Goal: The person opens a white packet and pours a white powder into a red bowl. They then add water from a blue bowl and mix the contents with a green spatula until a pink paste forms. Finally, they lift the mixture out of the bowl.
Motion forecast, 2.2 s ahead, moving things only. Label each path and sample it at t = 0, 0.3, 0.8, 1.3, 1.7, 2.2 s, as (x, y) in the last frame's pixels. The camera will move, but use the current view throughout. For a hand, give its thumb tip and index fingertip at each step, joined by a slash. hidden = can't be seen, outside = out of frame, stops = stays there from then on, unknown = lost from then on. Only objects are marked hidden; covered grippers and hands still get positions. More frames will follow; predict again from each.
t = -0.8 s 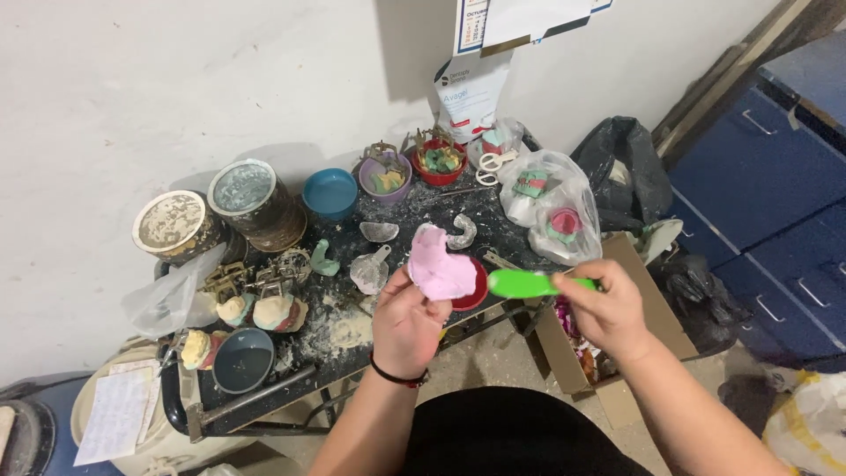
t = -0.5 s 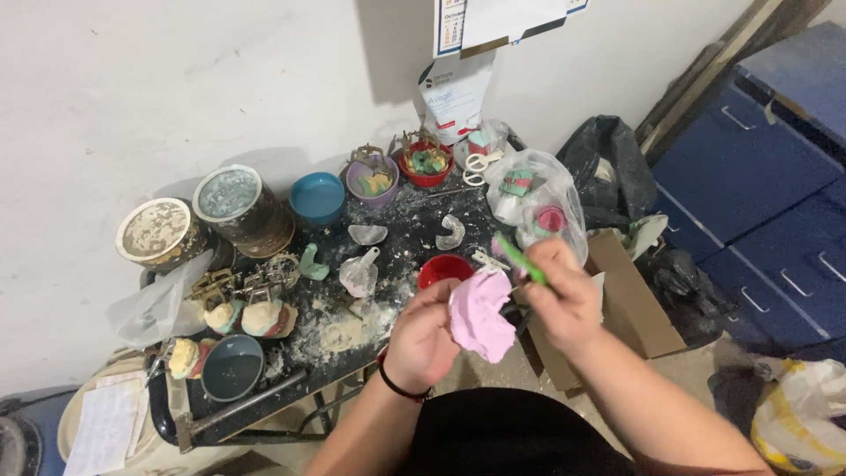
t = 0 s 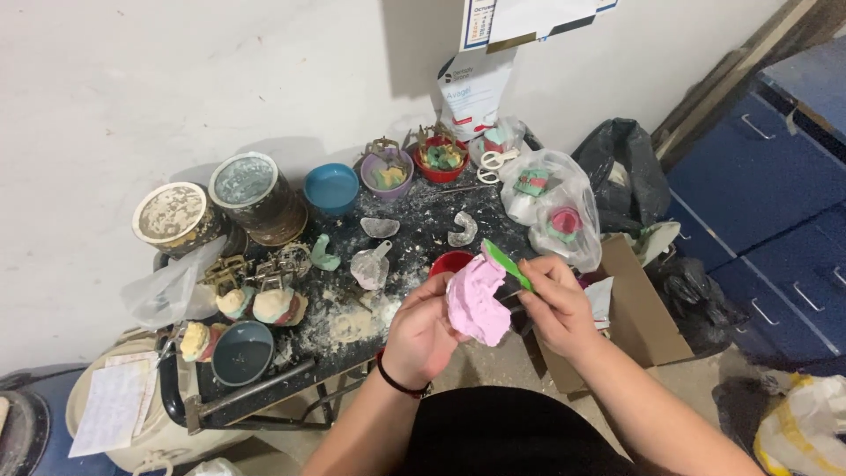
dental impression tray with pink paste: (477, 300) (467, 290) (479, 289) (475, 292) (464, 282) (448, 242)
green spatula: (513, 270) (523, 277) (550, 269) (534, 266) (516, 264) (520, 260)
left hand: (458, 305)/(462, 293) (450, 298)/(453, 286) (455, 285)/(466, 293) (455, 293)/(462, 291) (452, 279)/(455, 273) (442, 257)/(440, 252)
right hand: (524, 293)/(521, 263) (546, 297)/(539, 273) (587, 260)/(563, 267) (544, 282)/(540, 263) (529, 282)/(523, 262) (526, 290)/(527, 260)

